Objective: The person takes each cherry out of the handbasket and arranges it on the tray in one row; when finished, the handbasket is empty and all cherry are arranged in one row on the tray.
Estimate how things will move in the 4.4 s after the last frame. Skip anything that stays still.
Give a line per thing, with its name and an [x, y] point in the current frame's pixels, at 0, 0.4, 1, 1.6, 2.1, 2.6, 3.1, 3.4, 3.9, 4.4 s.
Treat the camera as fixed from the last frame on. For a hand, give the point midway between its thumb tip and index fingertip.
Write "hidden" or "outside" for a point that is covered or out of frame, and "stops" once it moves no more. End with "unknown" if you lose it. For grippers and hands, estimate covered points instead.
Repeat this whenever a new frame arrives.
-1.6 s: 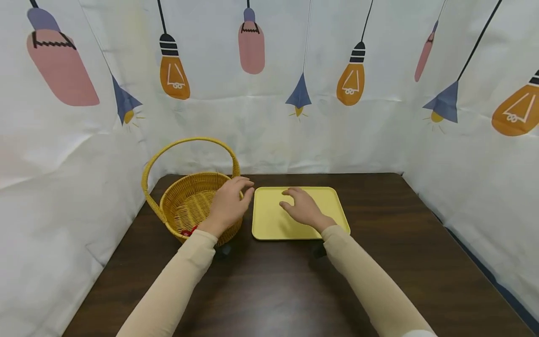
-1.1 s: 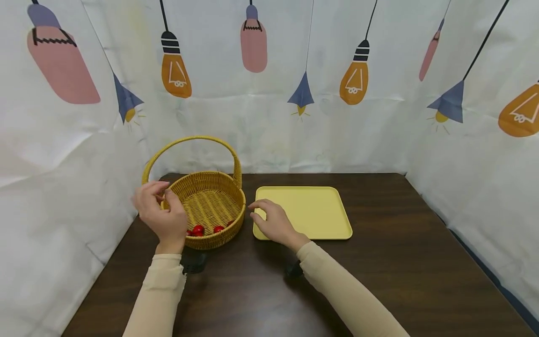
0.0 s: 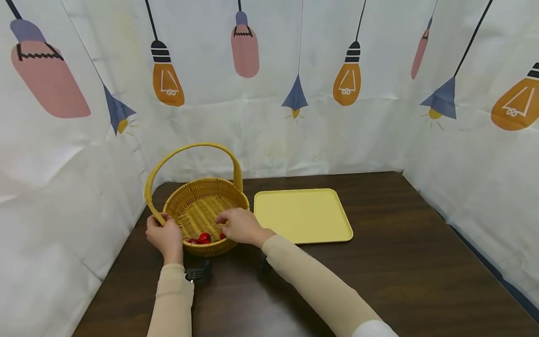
red cherry: [222, 236] hidden hidden [221, 217] [252, 204] [269, 207] [266, 215] [263, 217] stops
right hand: [208, 226] [207, 234] [209, 239] [208, 220] [240, 205] [258, 209] [257, 218] stops

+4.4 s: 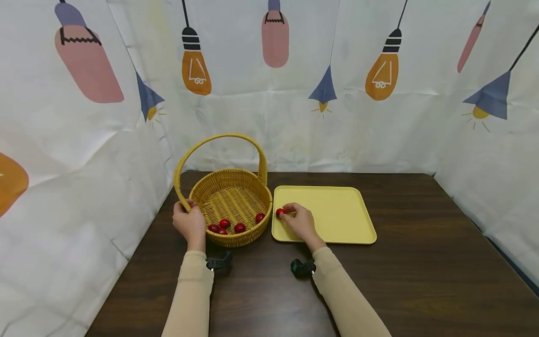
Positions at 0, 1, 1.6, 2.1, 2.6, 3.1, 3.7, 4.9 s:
red cherry: [259, 218] [259, 218] hidden hidden hidden hidden [289, 199] [291, 211]
right hand: [274, 213] [263, 200] [241, 218] [245, 220] [238, 216] [242, 199] [278, 200] [281, 213]

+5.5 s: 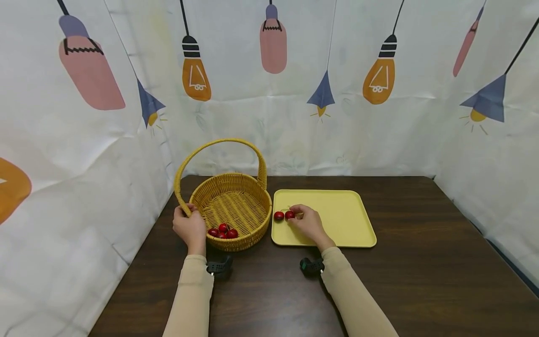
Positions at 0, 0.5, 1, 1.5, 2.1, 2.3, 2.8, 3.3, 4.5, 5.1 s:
red cherry: [232, 234] [232, 234] [232, 234] [232, 234] [232, 234] [232, 234] hidden hidden [235, 220] [267, 208]
right hand: [281, 217] [282, 216] [283, 217] [279, 206] [230, 216] [221, 221] [218, 236] [219, 239] [223, 224] [254, 210]

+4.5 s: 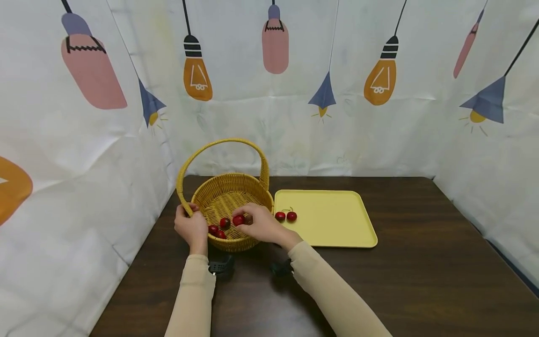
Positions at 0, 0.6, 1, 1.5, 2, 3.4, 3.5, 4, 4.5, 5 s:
red cherry: [238, 220] [270, 208] [292, 201] [302, 203] [310, 209] [303, 216] stops
right hand: [225, 224] [257, 210] [280, 202] [292, 204] [300, 210] [294, 217] [294, 218] [299, 208] [298, 200] [263, 209]

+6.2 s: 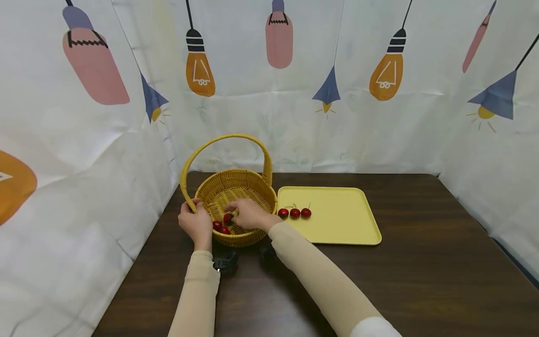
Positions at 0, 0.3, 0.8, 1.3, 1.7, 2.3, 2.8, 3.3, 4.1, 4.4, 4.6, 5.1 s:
red cherry: [228, 218] [229, 218] [230, 219] [232, 219] [245, 209] [284, 201] [311, 202] [320, 207] [318, 213] [317, 213] [318, 213] hidden
right hand: [220, 217] [221, 225] [219, 226] [219, 224] [233, 213] [273, 204] [301, 204] [311, 207] [308, 214] [309, 214] [309, 213] [301, 204]

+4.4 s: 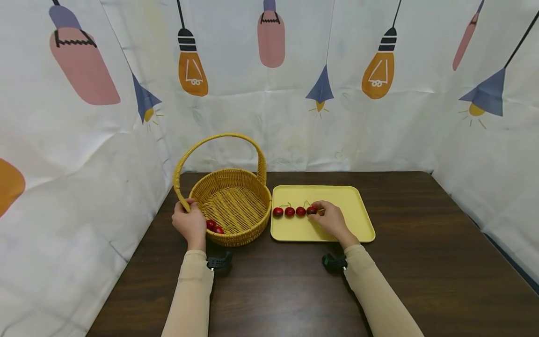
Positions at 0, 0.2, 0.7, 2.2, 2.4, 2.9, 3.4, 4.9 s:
red cherry: [219, 230] [219, 230] [219, 230] [219, 230] [219, 230] [224, 224] [229, 218] [297, 199]
right hand: [303, 213] [304, 211] [295, 202] [209, 234] [209, 234] [210, 232] [215, 224] [286, 201]

